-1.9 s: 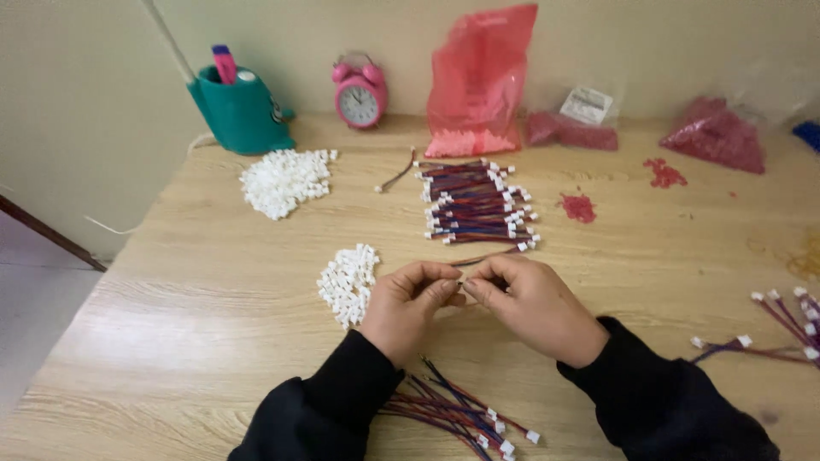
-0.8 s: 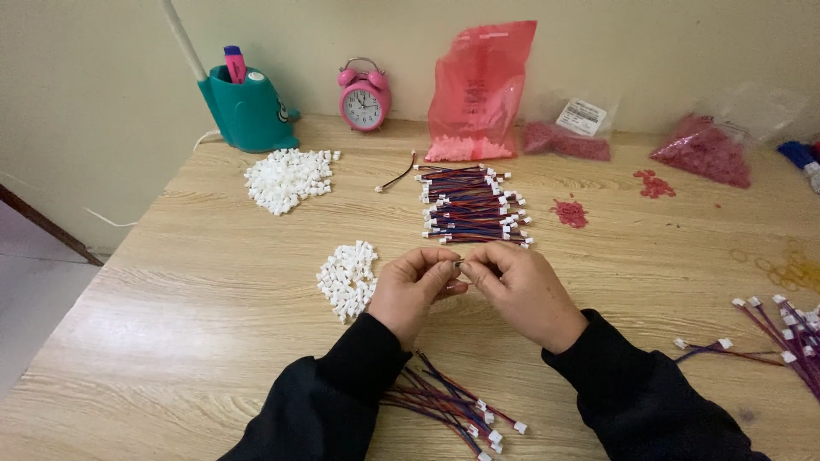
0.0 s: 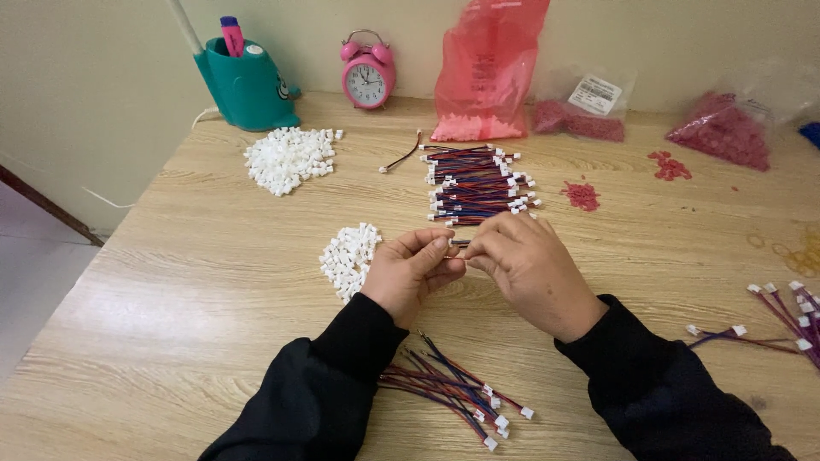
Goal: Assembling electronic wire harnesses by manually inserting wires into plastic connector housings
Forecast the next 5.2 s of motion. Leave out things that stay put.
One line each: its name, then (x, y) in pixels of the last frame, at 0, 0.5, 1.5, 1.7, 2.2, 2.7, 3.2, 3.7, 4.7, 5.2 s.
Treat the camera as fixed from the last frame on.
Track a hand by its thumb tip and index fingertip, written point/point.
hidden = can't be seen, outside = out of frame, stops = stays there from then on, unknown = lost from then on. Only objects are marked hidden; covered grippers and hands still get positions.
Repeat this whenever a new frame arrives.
red, blue and black wire harness: (471, 378) (471, 378) (471, 378) (471, 378) (471, 378) (532, 316) (528, 308) (506, 291) (478, 280) (480, 276)
left hand: (443, 240)/(449, 233) (444, 242)/(445, 229) (448, 245)/(447, 232) (455, 247)/(452, 234) (447, 265)/(448, 233) (475, 395)/(465, 380) (523, 307)/(524, 300) (483, 293)/(488, 287) (447, 275)/(448, 272) (447, 273)/(450, 266)
right hand: (467, 258)/(470, 254) (475, 250)/(475, 249) (477, 245)/(477, 249) (474, 247)/(475, 249) (510, 356)/(499, 329) (561, 336)/(561, 340) (536, 310)/(533, 316) (535, 288)/(530, 291) (487, 280)/(485, 292) (487, 278)/(484, 287)

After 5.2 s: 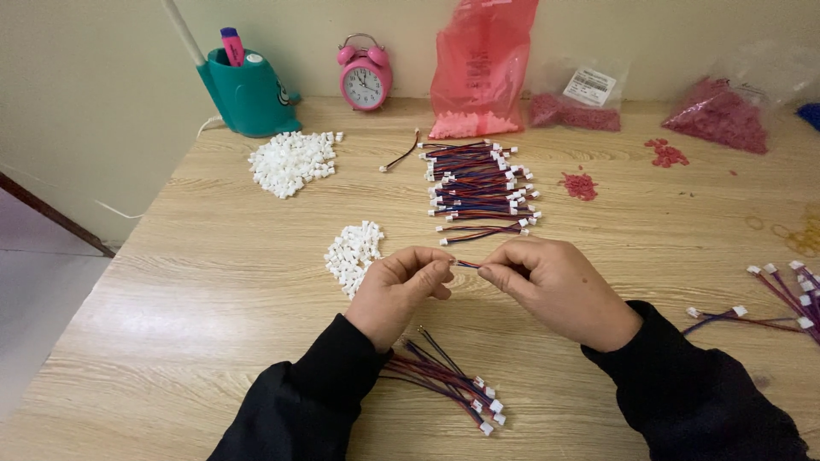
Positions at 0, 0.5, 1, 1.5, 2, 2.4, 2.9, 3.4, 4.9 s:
red, blue and black wire harness: (477, 266) (474, 270) (473, 260) (474, 262) (459, 259) (441, 245) (453, 250) (453, 249) (460, 279)
left hand: (445, 266)/(449, 259) (454, 269)/(456, 263) (453, 262)/(454, 256) (460, 266)/(458, 263) (454, 257)/(452, 257) (435, 250)/(437, 249) (435, 255)/(440, 246) (435, 253)/(439, 249) (377, 244)/(380, 233)
right hand: (484, 268)/(481, 277) (481, 268)/(482, 283) (478, 263)/(476, 272) (478, 263)/(474, 273) (465, 258)/(460, 270) (442, 255)/(439, 250) (455, 256)/(448, 256) (458, 255)/(454, 253) (454, 269)/(451, 270)

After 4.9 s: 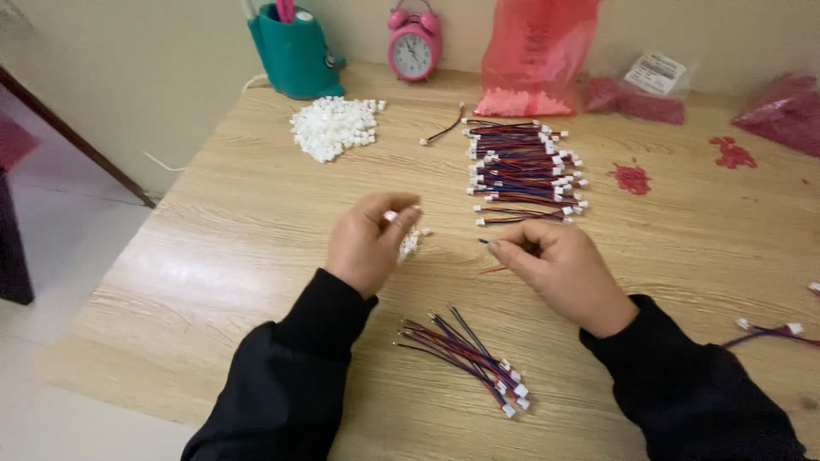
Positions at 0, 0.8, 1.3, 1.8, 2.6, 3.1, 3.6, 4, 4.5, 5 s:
red, blue and black wire harness: (505, 256) (510, 250) (509, 248) (511, 250) (517, 249) (518, 250) (511, 253) (513, 252) (510, 241) (507, 240)
small white connector housing: hidden hidden (469, 232) (473, 235) (476, 236) (480, 239) (483, 245) (484, 244) (477, 234) (471, 233)
left hand: (417, 214)/(420, 203) (442, 222)/(438, 219) (461, 225)/(469, 223) (464, 230)/(474, 228) (469, 230)/(478, 230) (475, 234)/(480, 232) (477, 238)/(481, 236) (479, 236)/(481, 236) (472, 227)/(476, 227) (465, 225)/(468, 217)
right hand: (496, 247)/(491, 247) (497, 244)/(493, 244) (502, 244)/(496, 242) (500, 248)/(494, 247) (499, 245)/(499, 247) (499, 249)/(500, 251) (499, 248)/(496, 250) (498, 243)/(494, 251) (494, 234)/(482, 230) (492, 248)/(486, 246)

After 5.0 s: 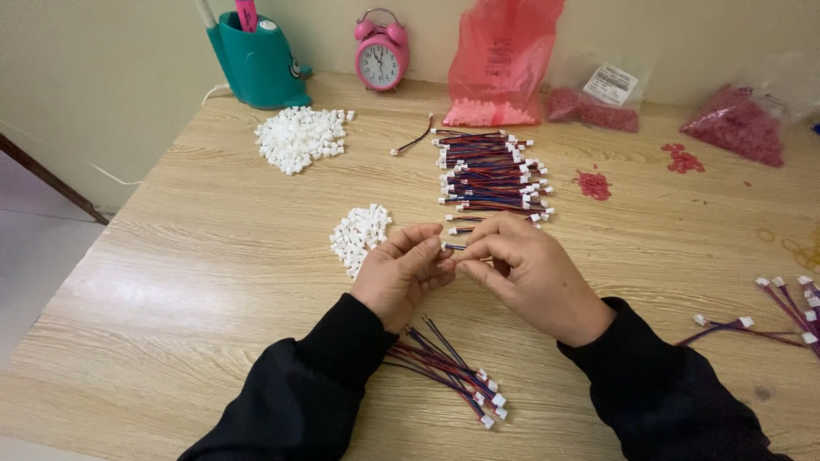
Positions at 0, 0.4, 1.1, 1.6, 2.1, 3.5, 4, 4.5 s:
red, blue and black wire harness: (478, 254) (476, 252) (479, 252) (478, 253) (475, 253) (515, 248) stops
red, blue and black wire harness: hidden hidden hidden hidden hidden (471, 371) (465, 332) (483, 304)
small white connector housing: (443, 247) (447, 248) (447, 248) (449, 249) (452, 250) (470, 247) stops
left hand: (437, 239)/(439, 231) (441, 243)/(442, 230) (440, 244)/(441, 232) (442, 244)/(442, 231) (447, 247)/(444, 233) (469, 372)/(446, 360) (493, 381)/(476, 306) (437, 305)/(437, 316)
right hand: (464, 263)/(458, 261) (471, 256)/(474, 263) (471, 252)/(477, 262) (469, 253)/(474, 261) (464, 256)/(463, 254) (484, 382)/(498, 373) (505, 343)/(514, 336) (532, 320)/(541, 318)

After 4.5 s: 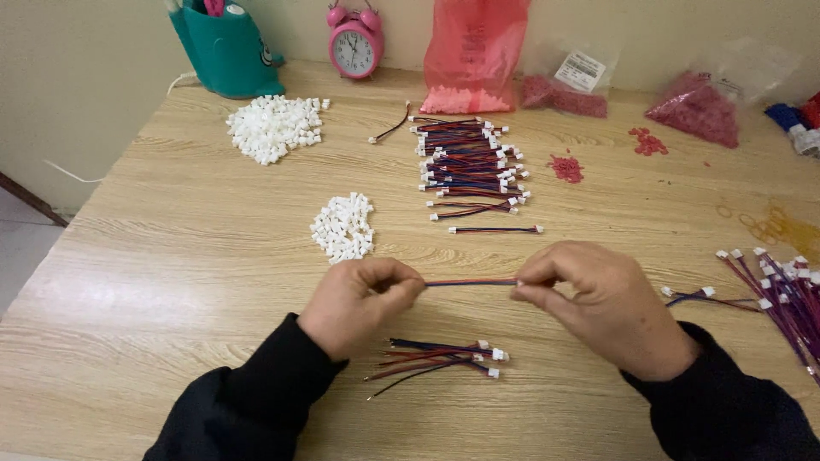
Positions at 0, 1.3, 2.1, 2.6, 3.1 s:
red, blue and black wire harness: (466, 282) (448, 263) (442, 285) (458, 275) (460, 277)
left hand: (421, 286)/(421, 297) (428, 267)/(427, 263) (426, 283)/(427, 290) (365, 210)/(363, 204) (374, 202)/(368, 204)
right hand: (513, 294)/(522, 291) (454, 264)/(451, 268) (442, 284)/(443, 294) (454, 269)/(452, 276) (452, 271)/(451, 276)

